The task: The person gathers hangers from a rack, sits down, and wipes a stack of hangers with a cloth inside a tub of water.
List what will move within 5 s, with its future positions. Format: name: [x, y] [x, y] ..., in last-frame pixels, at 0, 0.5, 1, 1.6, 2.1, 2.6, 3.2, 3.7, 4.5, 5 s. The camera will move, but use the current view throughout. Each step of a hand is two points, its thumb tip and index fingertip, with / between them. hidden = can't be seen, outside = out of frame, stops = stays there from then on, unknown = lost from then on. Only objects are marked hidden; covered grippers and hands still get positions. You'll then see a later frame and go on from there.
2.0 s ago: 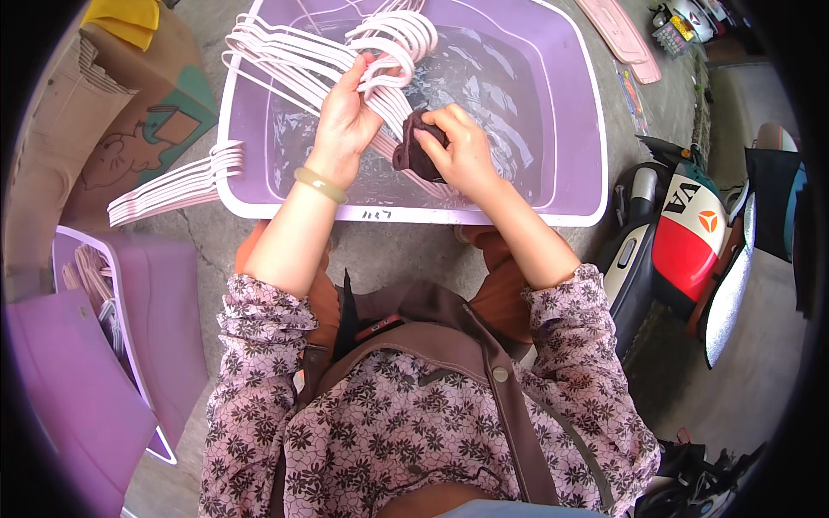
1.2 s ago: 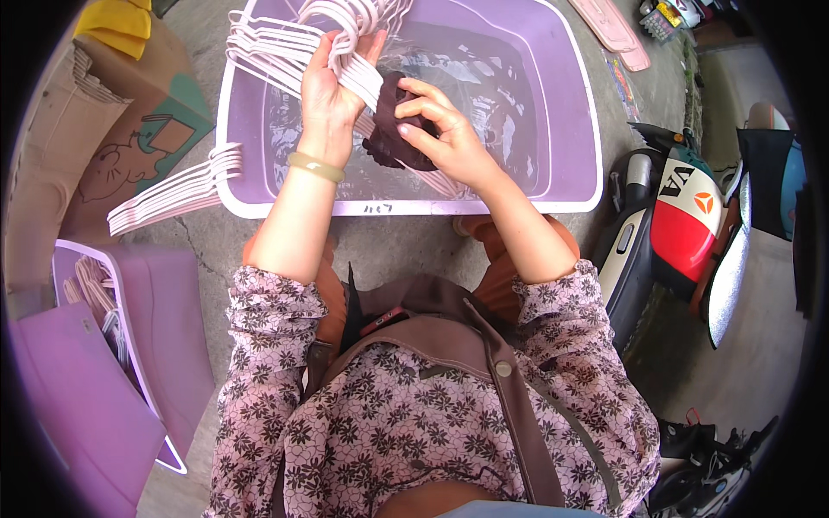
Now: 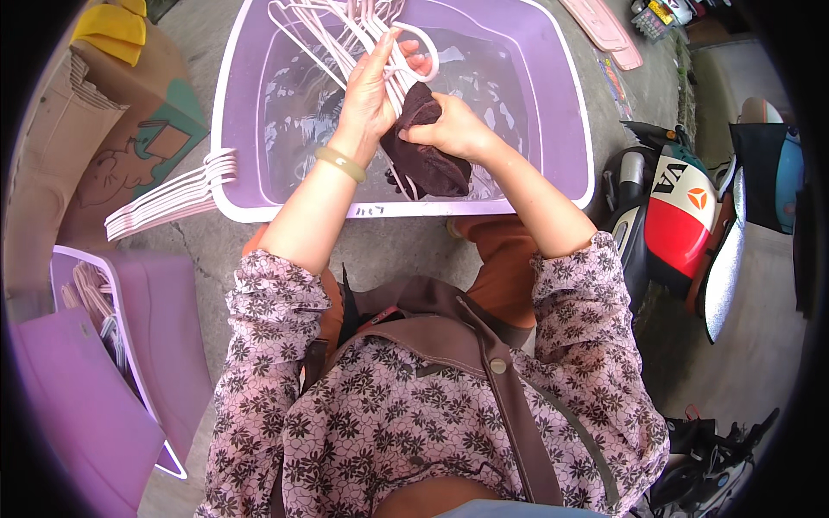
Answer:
bunch of pale pink hangers: [369, 54] [345, 60] [375, 58] [367, 59] [362, 64] [355, 61] [351, 59] [344, 65] [353, 81] [366, 84]
dark brown cloth: [425, 153] [414, 172] [419, 163] [428, 160] [435, 155] [416, 169] [405, 166] [410, 171] [377, 179] [377, 179]
left hand: [373, 37]/[402, 34] [323, 21]/[332, 20] [375, 47]/[398, 33] [397, 60]/[406, 50] [396, 59]/[396, 50] [392, 66]/[393, 61] [389, 59]/[390, 55] [378, 59]/[377, 57] [366, 52]/[374, 41] [393, 81]/[398, 71]
right hand: [407, 136]/[411, 122] [410, 175]/[399, 150] [404, 153]/[404, 145] [403, 99]/[420, 106] [444, 117]/[457, 99] [404, 156]/[410, 137] [400, 123]/[403, 114] [400, 126]/[407, 106] [404, 136]/[399, 123] [414, 130]/[410, 131]

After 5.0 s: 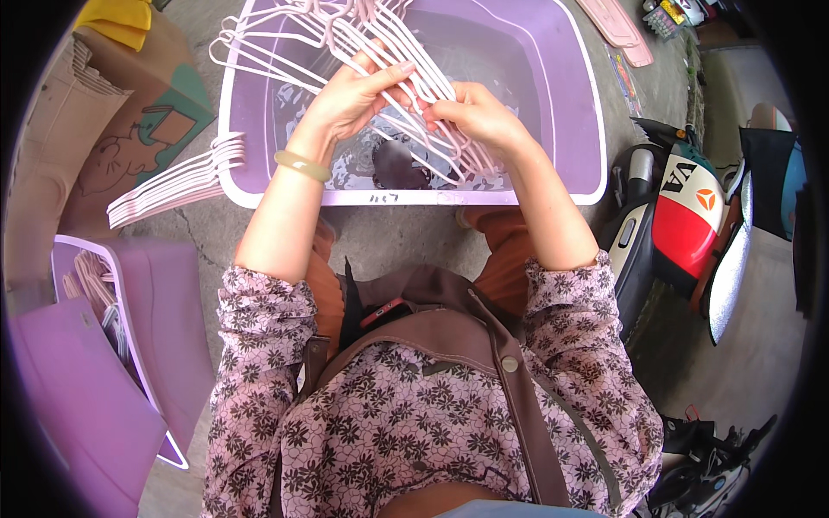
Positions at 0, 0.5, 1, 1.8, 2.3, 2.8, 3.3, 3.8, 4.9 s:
bunch of pale pink hangers: [382, 67] [385, 67] [383, 67] [384, 66] [383, 66] [387, 69] [393, 67] [377, 71] [320, 54]
left hand: [412, 66]/[416, 56] [416, 63]/[425, 50] [415, 63]/[423, 47] [412, 69]/[424, 48] [413, 71]/[424, 50] [413, 74]/[425, 48] [408, 56]/[419, 50] [391, 55]/[411, 39] [326, 26]/[339, 25]
right hand: [431, 116]/[427, 118] [429, 110]/[431, 118] [426, 108]/[428, 117] [428, 112]/[427, 118] [432, 114]/[425, 117] [431, 119]/[428, 126] [427, 115]/[418, 112] [429, 119]/[425, 128] [412, 182]/[413, 175]

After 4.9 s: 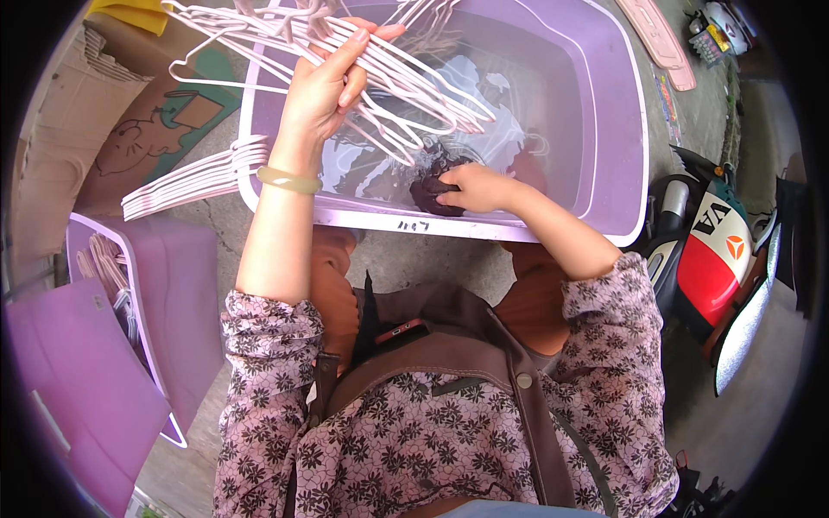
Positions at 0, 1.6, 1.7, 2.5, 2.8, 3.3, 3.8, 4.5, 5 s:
bunch of pale pink hangers: [347, 62] [382, 72] [382, 70] [384, 69] [394, 75] [422, 75] [474, 51] [564, 83] [511, 56]
dark brown cloth: [440, 189] [470, 184] [473, 183] [483, 186] [474, 193] hidden hidden hidden hidden
left hand: [355, 30]/[370, 30] [374, 28]/[394, 29] [375, 28]/[395, 29] [381, 30]/[402, 30] [409, 44]/[423, 47] [441, 54]/[465, 60] [432, 45]/[453, 39] [356, 27]/[376, 27] [480, 82]/[468, 60]
right hand: [442, 201]/[443, 192] [486, 181]/[497, 177] [486, 181]/[498, 178] [499, 185]/[507, 180] [497, 131]/[509, 88] [448, 134]/[452, 139] [483, 116]/[478, 116] [562, 126]/[552, 126] [483, 113]/[482, 112]

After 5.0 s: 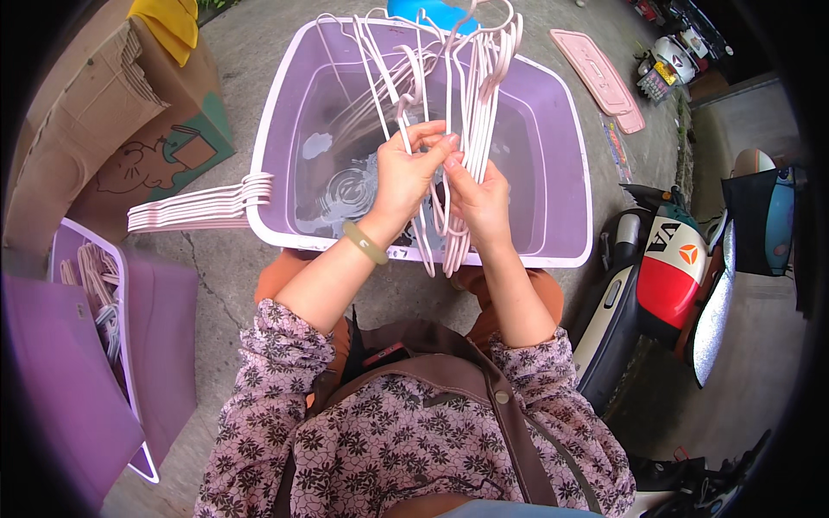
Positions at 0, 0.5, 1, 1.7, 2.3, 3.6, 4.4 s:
bunch of pale pink hangers: [473, 117] [530, 144] [545, 161] [597, 214] [635, 241] [629, 183] [429, 148]
left hand: [451, 136]/[443, 121] [352, 85]/[351, 81] [363, 76]/[368, 67] [509, 71]/[508, 66] [560, 120]/[555, 117] [524, 97]/[532, 105] [412, 132]/[444, 125]
right hand: [453, 159]/[452, 159] [519, 187]/[508, 191] [519, 209]/[507, 210] [551, 250]/[543, 246] [583, 266]/[579, 259] [593, 204]/[582, 199] [419, 196]/[425, 191]

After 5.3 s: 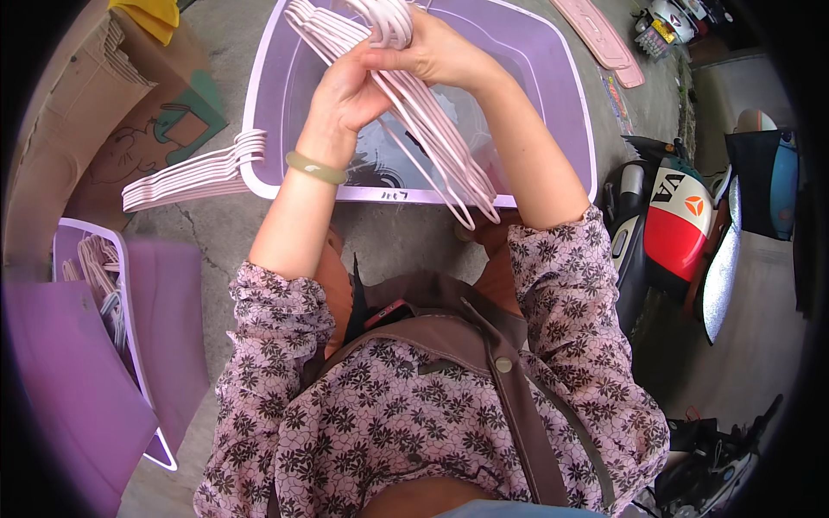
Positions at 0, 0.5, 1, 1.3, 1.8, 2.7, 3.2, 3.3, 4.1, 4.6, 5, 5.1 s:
bunch of pale pink hangers: [395, 84] [355, 65] [322, 59] [348, 68] [346, 71] [380, 72] [384, 72] [395, 77] [422, 84] [381, 65] [400, 70] [408, 67]
dark brown cloth: hidden [417, 139] [449, 142] [415, 71] [451, 66] [434, 106] [423, 141] [425, 163] [430, 73] [394, 144] [412, 81] [422, 51]
left hand: [383, 29]/[411, 25] [318, 21]/[338, 4] [327, 24]/[323, 11] [357, 36]/[377, 26] [337, 36]/[354, 45] [378, 35]/[374, 70] [390, 47]/[385, 81] [401, 54]/[396, 91] [435, 106]/[413, 131] [363, 43]/[397, 70] [402, 73]/[407, 116] [413, 83]/[409, 122]
right hand: [379, 47]/[391, 7] [416, 161]/[412, 142] [461, 117]/[453, 114] [429, 54]/[417, 48] [447, 60]/[455, 50] [438, 88]/[419, 93] [408, 150]/[416, 131] [403, 162]/[402, 158] [420, 54]/[411, 48] [382, 151]/[377, 144] [384, 86]/[381, 79] [400, 50]/[396, 45]

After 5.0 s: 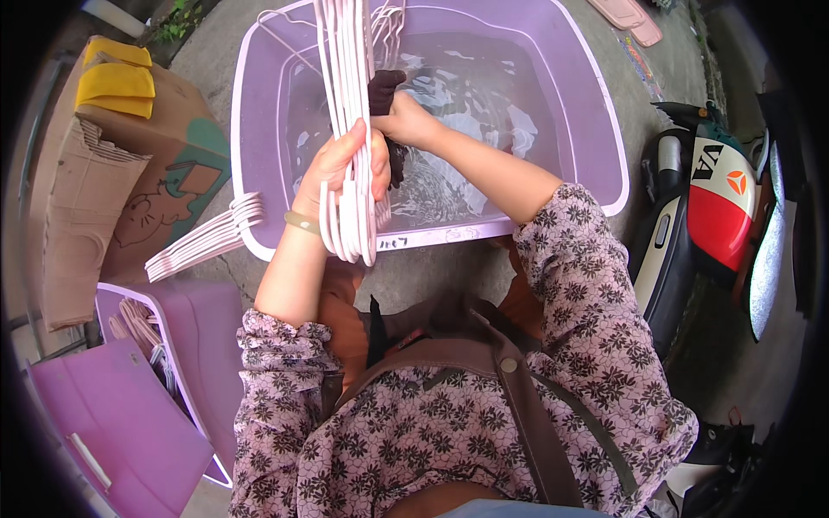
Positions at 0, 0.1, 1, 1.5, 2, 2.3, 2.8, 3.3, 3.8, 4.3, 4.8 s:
bunch of pale pink hangers: [350, 117] [361, 107] [389, 136] [390, 176] [393, 151] [407, 139] [408, 127] [330, 122] [330, 124] [350, 120] [348, 116]
dark brown cloth: [386, 106] [386, 72] [399, 15] [425, 64] [448, 53] [443, 47] [472, 54] [427, 184] [408, 118] [384, 121] [411, 100]
left hand: [352, 119]/[372, 166] [371, 124]/[379, 169] [402, 140]/[393, 184] [421, 167]/[405, 198] [418, 178]/[397, 199] [424, 180]/[406, 203] [414, 157]/[418, 190] [327, 90]/[356, 100] [324, 96]/[342, 100] [361, 95]/[362, 95] [373, 92]/[370, 100]
right hand: [356, 121]/[354, 112] [359, 79]/[356, 72] [421, 21]/[392, 9] [417, 123]/[387, 116] [460, 37]/[431, 25] [462, 34]/[436, 24] [442, 49]/[445, 38] [434, 188]/[427, 178] [421, 130]/[404, 117] [389, 148]/[377, 123] [411, 74]/[400, 73]

